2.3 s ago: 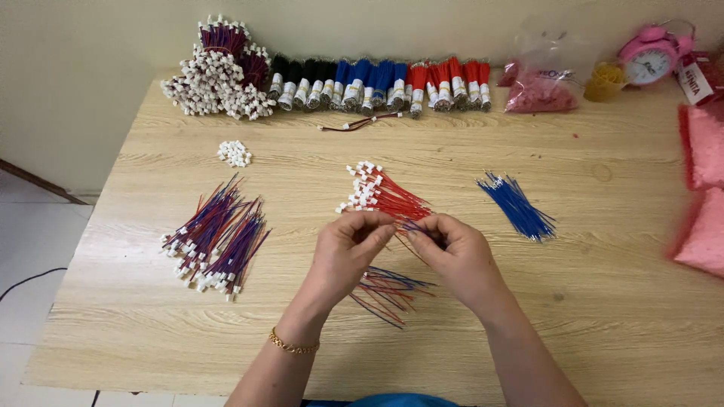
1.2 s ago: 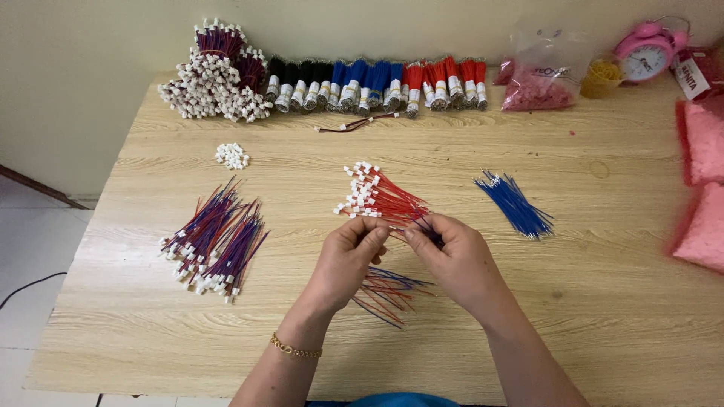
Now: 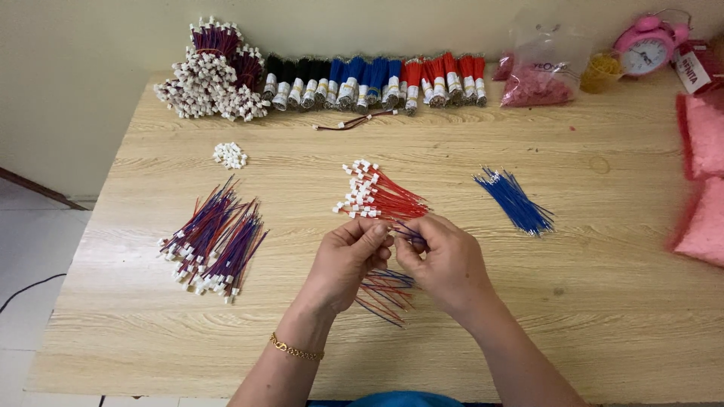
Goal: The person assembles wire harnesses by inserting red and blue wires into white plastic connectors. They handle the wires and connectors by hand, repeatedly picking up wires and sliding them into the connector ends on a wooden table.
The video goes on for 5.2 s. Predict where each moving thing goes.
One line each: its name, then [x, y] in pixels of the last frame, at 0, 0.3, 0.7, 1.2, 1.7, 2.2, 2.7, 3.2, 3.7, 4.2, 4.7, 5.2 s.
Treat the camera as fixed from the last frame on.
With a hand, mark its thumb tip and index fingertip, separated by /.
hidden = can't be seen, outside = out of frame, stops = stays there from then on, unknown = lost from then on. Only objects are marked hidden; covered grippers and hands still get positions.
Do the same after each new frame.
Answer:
small bunch of blue wires: [412, 236] [406, 242] [399, 243] [427, 211] [413, 224] [414, 233] [418, 229] [414, 234] [414, 235] [435, 208] [420, 225] [422, 229]
red wire with white connector: [391, 232] [386, 236] [380, 242] [385, 253] [385, 253] hidden hidden hidden hidden hidden hidden hidden
red wire with white connector: hidden hidden hidden [376, 225] [389, 225] [393, 228] [390, 228] [387, 232] [390, 233] [373, 252] [387, 253] hidden
left hand: [384, 225]/[388, 229] [376, 233]/[381, 239] [377, 240]/[381, 244] [366, 232]/[363, 227] [373, 227]/[374, 218] [394, 230]/[393, 226] [385, 233]/[389, 217] [380, 237]/[381, 220] [387, 238]/[386, 222] [353, 260]/[359, 244] [382, 225]/[377, 219] [383, 228]/[385, 220]
right hand: [398, 241]/[401, 237] [389, 246]/[393, 246] [381, 248]/[385, 249] [429, 216]/[421, 211] [412, 231]/[409, 224] [398, 236]/[396, 226] [404, 230]/[406, 227] [399, 236]/[399, 235] [400, 238]/[403, 238] [425, 212]/[417, 222] [416, 233]/[413, 224] [414, 232]/[414, 227]

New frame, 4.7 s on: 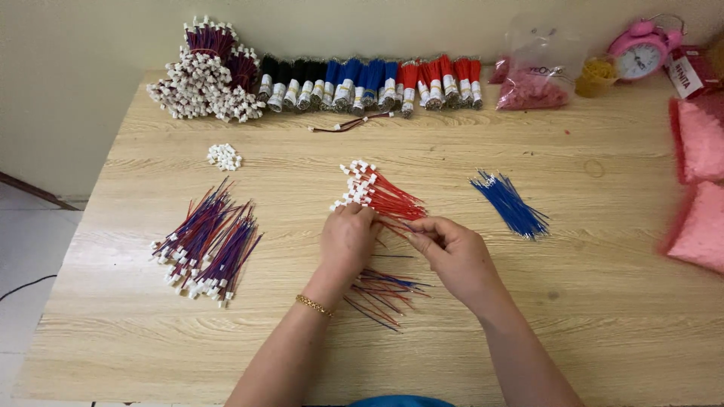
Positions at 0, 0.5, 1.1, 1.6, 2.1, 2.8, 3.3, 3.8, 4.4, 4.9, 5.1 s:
thick bunch of blue wires: hidden hidden hidden hidden hidden hidden hidden [503, 189] [541, 161] [453, 262] [442, 253]
red wire with white connector: [390, 226] [395, 234] [389, 232] [392, 233] [390, 233] [393, 232] [373, 256] [369, 258] [375, 261] hidden hidden
left hand: [378, 228]/[373, 222] [379, 232]/[381, 223] [377, 232]/[379, 222] [383, 237]/[384, 227] [381, 234]/[385, 222] [388, 238]/[389, 224] [356, 255]/[359, 249] [344, 264]/[348, 257] [362, 262]/[365, 245] [442, 242]/[445, 208] [442, 263]/[448, 233]
right hand: [412, 237]/[409, 228] [410, 237]/[410, 232] [403, 241]/[406, 239] [407, 240]/[409, 238] [402, 240]/[403, 238] [397, 238]/[402, 242] [484, 196]/[494, 186] [503, 191]/[509, 198] [547, 169]/[535, 171] [455, 269]/[437, 255] [442, 268]/[428, 266]

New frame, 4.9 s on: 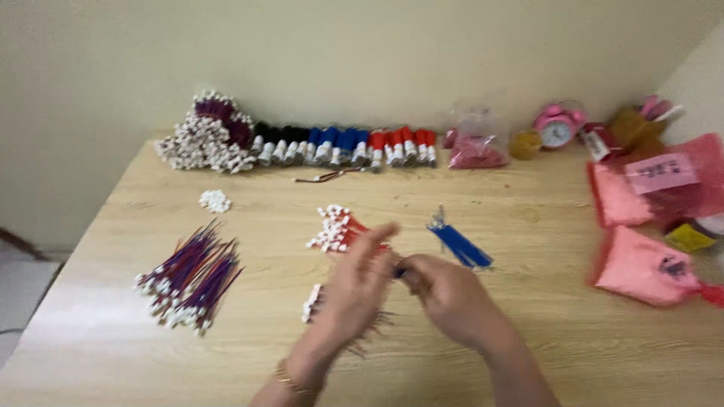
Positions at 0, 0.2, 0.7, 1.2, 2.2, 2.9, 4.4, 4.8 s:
thick bunch of blue wires: [402, 271] [395, 267] [381, 259] [386, 240] [365, 227] [367, 226] [418, 204] [380, 233]
red wire with white connector: hidden hidden [344, 252] [346, 250] [347, 242] [345, 233] [341, 285] hidden
left hand: [390, 253]/[394, 228] [390, 269]/[397, 248] [326, 251]/[325, 244] [326, 248]/[325, 249] [341, 234]/[345, 236] [334, 229]/[341, 223] [327, 275]/[326, 270] [373, 298]/[359, 297]
right hand: [400, 273]/[391, 269] [396, 281]/[385, 283] [380, 266]/[380, 282] [376, 248]/[372, 250] [351, 233]/[347, 230] [354, 233]/[359, 231] [411, 205]/[403, 210] [377, 240]/[375, 244]

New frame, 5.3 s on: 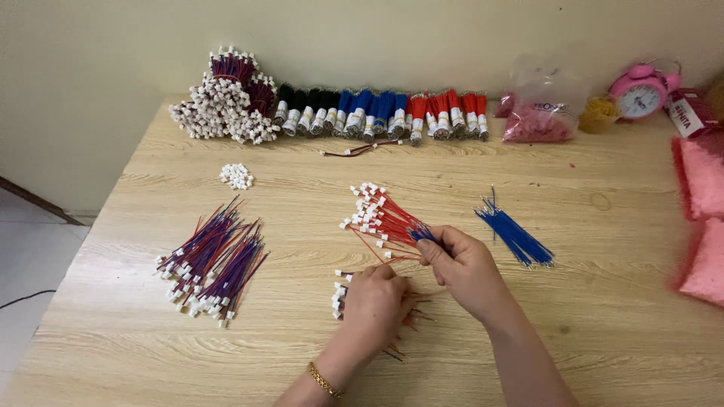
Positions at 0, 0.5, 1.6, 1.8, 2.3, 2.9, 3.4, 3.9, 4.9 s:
thick bunch of blue wires: [425, 236] [425, 244] [415, 244] [412, 241] [439, 216] [428, 240] [428, 238] [423, 238] [416, 236]
red wire with white connector: [412, 294] [403, 252] [389, 247] [390, 249] [376, 269] [397, 276] hidden hidden hidden
red wire with white connector: [406, 257] [406, 257] [406, 257] [406, 257] [406, 257] [403, 253] [417, 226] [415, 227] [392, 239]
left hand: [416, 299]/[402, 296] [399, 256]/[401, 244] [377, 240]/[388, 236] [380, 241]/[389, 235] [364, 256]/[369, 254] [391, 254]/[391, 253] [394, 246]/[395, 236] [396, 241]/[395, 238] [384, 241]/[390, 229]
right hand: [422, 244]/[416, 245] [410, 245]/[409, 242] [396, 248]/[400, 248] [398, 245]/[402, 247] [432, 218]/[425, 229] [413, 238]/[411, 239] [412, 240]/[410, 233] [407, 241]/[405, 238] [405, 242]/[411, 239]

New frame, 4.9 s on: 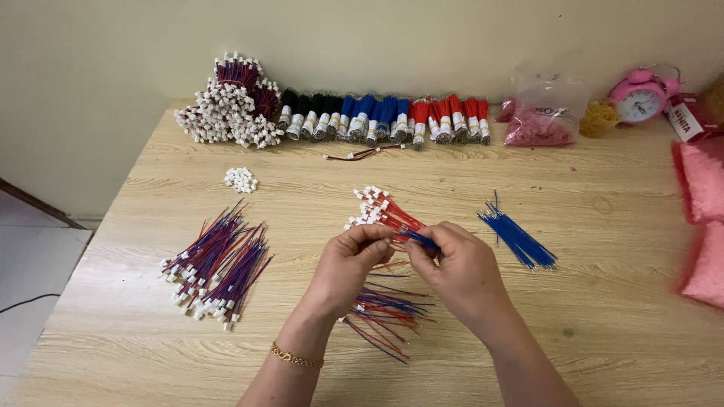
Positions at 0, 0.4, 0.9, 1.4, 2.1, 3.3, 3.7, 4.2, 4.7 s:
thick bunch of blue wires: [420, 239] [420, 241] [420, 242] [417, 242] [448, 220] [419, 244] [431, 238] [428, 242] [421, 244]
red wire with white connector: [396, 242] [396, 245] [396, 246] [398, 248] [381, 267] [390, 268] hidden hidden hidden
left hand: [388, 244]/[393, 232] [386, 248]/[392, 235] [387, 248]/[392, 234] [391, 249]/[397, 235] [365, 270]/[370, 258] [397, 241]/[398, 236] [394, 242]/[400, 233] stops
right hand: [409, 245]/[414, 242] [409, 250]/[412, 246] [410, 252]/[411, 249] [412, 252]/[414, 248] [438, 221]/[428, 233] [410, 247]/[405, 242] [410, 242]/[412, 243] [408, 246]/[412, 249] [404, 247]/[408, 248]

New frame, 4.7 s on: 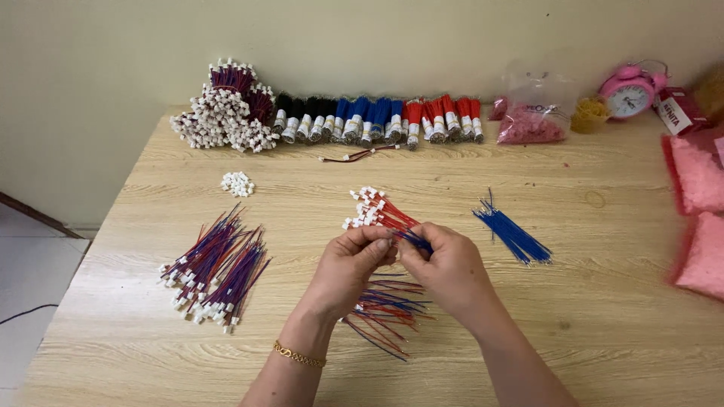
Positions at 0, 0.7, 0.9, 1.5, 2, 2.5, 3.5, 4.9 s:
thick bunch of blue wires: [416, 242] [407, 248] [435, 214] [423, 226] [414, 230] [420, 240] stops
red wire with white connector: [394, 242] [388, 247] [380, 265] [377, 270] [377, 270] hidden hidden hidden
red wire with white connector: hidden hidden [369, 242] [369, 245] [369, 248] [390, 239] stops
left hand: [385, 243]/[391, 233] [380, 248]/[384, 240] [365, 268]/[370, 262] [353, 232]/[351, 225] [362, 223]/[363, 214] [392, 238]/[392, 233] [375, 229]/[386, 231] [379, 230]/[390, 234]
right hand: [399, 245]/[403, 246] [392, 249]/[394, 251] [429, 222]/[421, 231] [427, 231]/[418, 230] [412, 237]/[407, 232] [408, 244]/[403, 240] [404, 238]/[407, 237] [404, 240]/[409, 241]

